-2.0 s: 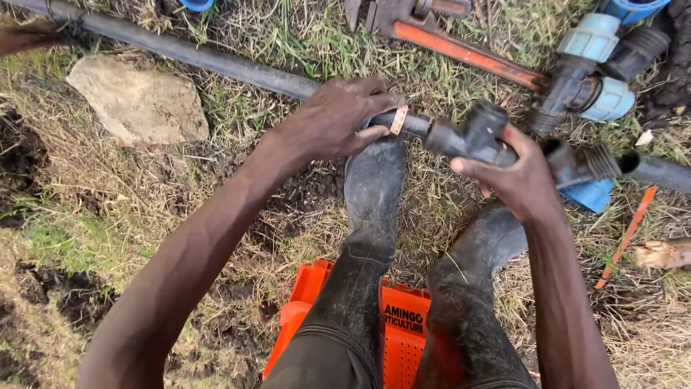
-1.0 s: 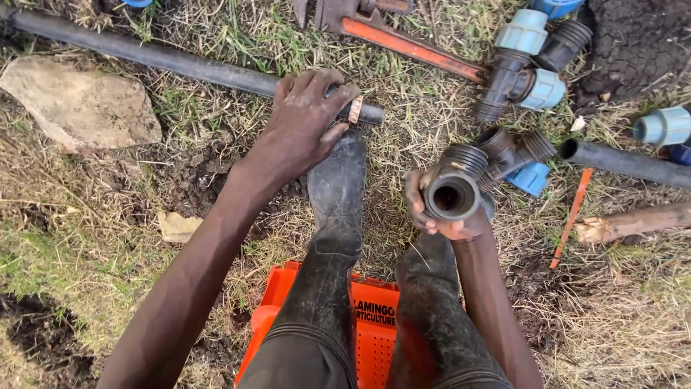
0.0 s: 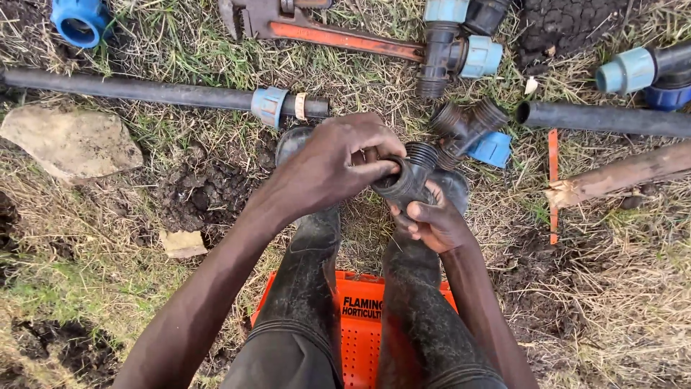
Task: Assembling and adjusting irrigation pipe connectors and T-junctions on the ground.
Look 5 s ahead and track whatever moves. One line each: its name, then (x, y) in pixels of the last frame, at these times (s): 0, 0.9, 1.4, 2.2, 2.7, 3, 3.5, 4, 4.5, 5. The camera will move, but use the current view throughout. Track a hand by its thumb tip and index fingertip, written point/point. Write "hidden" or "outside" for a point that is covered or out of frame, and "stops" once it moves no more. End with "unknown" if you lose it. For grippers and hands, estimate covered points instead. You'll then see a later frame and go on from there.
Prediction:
black threaded T-junction fitting: (406, 179) (405, 178) (409, 178) (398, 163) (400, 160) (392, 158) (384, 154) (404, 154) (405, 151) (387, 141)
left hand: (391, 172)/(400, 162) (363, 186)/(384, 146) (374, 174)/(385, 155) (370, 175)/(385, 135) (379, 163)/(370, 126) (384, 155)/(357, 121) (391, 149)/(371, 145) (345, 152)/(384, 132) (350, 155)/(385, 128) (355, 135)/(363, 100)
right hand: (407, 210)/(394, 188) (388, 202)/(406, 181) (414, 213)/(403, 173) (382, 202)/(423, 158) (382, 192)/(418, 151) (386, 191)/(416, 148) (423, 187)/(434, 137) (460, 173)/(445, 139) (458, 165)/(438, 144) (430, 175)/(430, 147)

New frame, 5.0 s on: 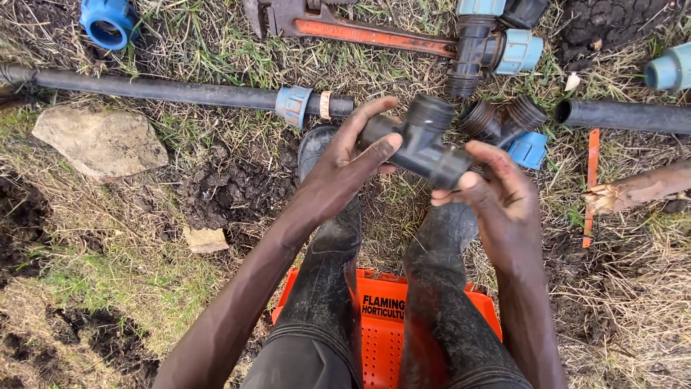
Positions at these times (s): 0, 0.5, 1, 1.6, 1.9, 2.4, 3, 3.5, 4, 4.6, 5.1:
black threaded T-junction fitting: (419, 145) (396, 150) (407, 126) (374, 113) (377, 114) (378, 116) (378, 113) (371, 105) (374, 95) (378, 101) (373, 90)
long black irrigation pipe: (166, 91) (166, 91) (166, 91) (148, 92) (144, 94) (144, 95) (138, 90) (141, 94) (146, 89) (153, 96) (152, 95)
light blue compression nut: (293, 105) (293, 105) (293, 105) (303, 114) (313, 120) (310, 115) (311, 110) (309, 115) (313, 103) (320, 111) (318, 106)
whitish split grip ring: (325, 105) (325, 105) (325, 105) (330, 113) (335, 117) (333, 112) (332, 108) (329, 114) (334, 101) (340, 109) (337, 104)
left hand: (389, 141)/(394, 102) (373, 141)/(416, 161) (342, 154)/(347, 142) (286, 142)/(295, 101) (285, 113)/(296, 103) (280, 114)/(296, 99) (284, 109)/(297, 100) (277, 108)/(287, 104) (288, 88)/(296, 78) (291, 96)/(302, 89) (298, 95)/(302, 89)
right hand: (465, 181)/(463, 150) (400, 185)/(440, 134) (386, 160)/(418, 128) (372, 151)/(385, 109) (369, 144)/(385, 110) (360, 138)/(392, 104) (373, 131)/(395, 104) (355, 129)/(373, 97) (358, 96)/(381, 98) (358, 120)/(381, 90) (351, 102)/(370, 80)

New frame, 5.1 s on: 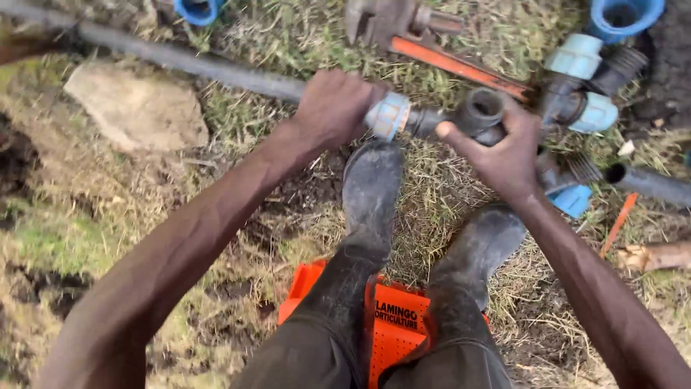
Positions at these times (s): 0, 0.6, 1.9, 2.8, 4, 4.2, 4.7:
black threaded T-junction fitting: (466, 119) (461, 122) (459, 125) stops
long black irrigation pipe: (211, 67) (216, 69) (251, 74) (239, 77) stops
left hand: (370, 100)/(374, 96) (353, 96)/(387, 83) (400, 137)/(405, 115) (407, 144)/(417, 110) (410, 153)/(415, 107) (403, 154)/(422, 98) (402, 143)/(400, 114)

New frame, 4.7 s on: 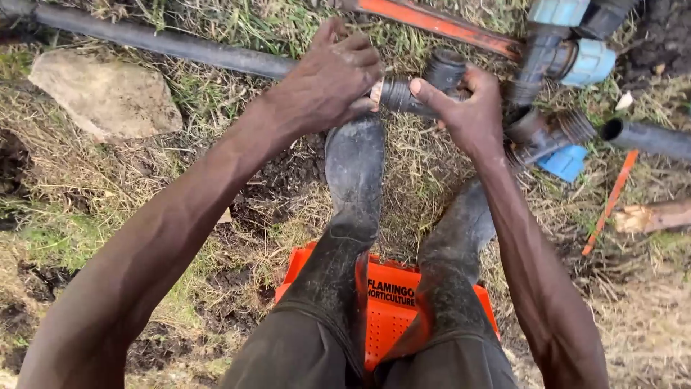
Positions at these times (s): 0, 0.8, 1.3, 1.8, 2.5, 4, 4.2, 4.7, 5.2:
long black irrigation pipe: (188, 48) (188, 39) (174, 39) (170, 40) (200, 37) (207, 34) (202, 35) (205, 38) (208, 37)
light blue compression nut: hidden hidden (340, 74) (365, 86) (389, 85) (395, 88) (388, 84) (386, 92) (387, 84)
left hand: (375, 112)/(371, 80) (381, 106)/(393, 70) (331, 115)/(337, 44) (358, 118)/(366, 56) (381, 123)/(392, 70) (384, 121)/(417, 57) (379, 111)/(416, 55) (375, 107)/(411, 59) (385, 120)/(405, 66)

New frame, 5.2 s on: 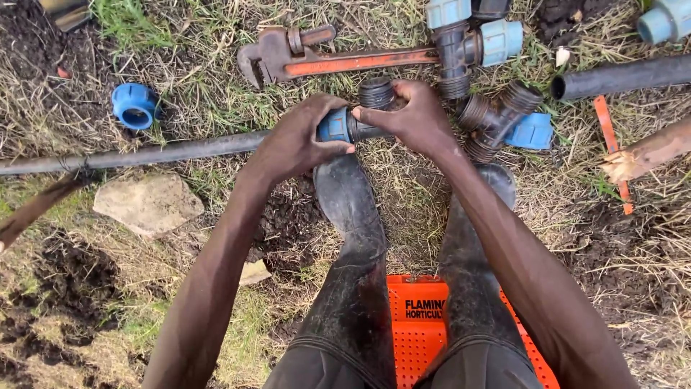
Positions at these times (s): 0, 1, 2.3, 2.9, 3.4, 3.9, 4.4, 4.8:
long black irrigation pipe: (184, 149) (181, 148) (183, 150) (185, 148) (177, 159) (184, 149) (184, 155) (171, 157)
light blue compression nut: (335, 128) (339, 130) (341, 128) (343, 134) (337, 128) (343, 128) (347, 136) (343, 128)
left hand: (343, 157)/(346, 108) (348, 146)/(340, 105) (348, 157)/(350, 101) (343, 148)/(341, 109) (341, 161)/(342, 106) (343, 163)/(348, 117) (347, 127)/(345, 114) (341, 154)/(333, 100)
right hand: (371, 118)/(379, 100) (365, 123)/(376, 102) (359, 120)/(372, 102) (357, 118)/(375, 104) (361, 117)/(375, 102) (358, 119)/(372, 102) (352, 111)/(363, 108) (350, 111)/(374, 104)

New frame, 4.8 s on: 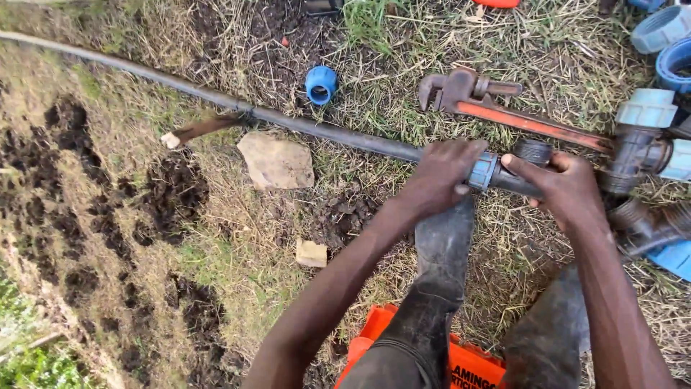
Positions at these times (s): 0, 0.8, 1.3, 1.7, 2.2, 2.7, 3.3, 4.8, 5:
long black irrigation pipe: (333, 133) (330, 134) (332, 136) (335, 137) (332, 133) (351, 133) (362, 140) stops
left hand: (467, 193)/(489, 144) (371, 151)/(373, 133) (323, 139)/(322, 127) (322, 134)/(327, 124) (475, 205)/(499, 156) (480, 178)/(500, 159) (476, 189)/(493, 159) (473, 187)/(494, 148) (476, 178)/(491, 152)
right hand: (510, 159)/(527, 162) (510, 161)/(524, 159) (510, 164)/(522, 167) (507, 164)/(561, 161) (517, 162)/(526, 163) (523, 157)/(525, 172) (522, 160)/(523, 170) (524, 157)/(525, 172) (523, 154)/(521, 169)

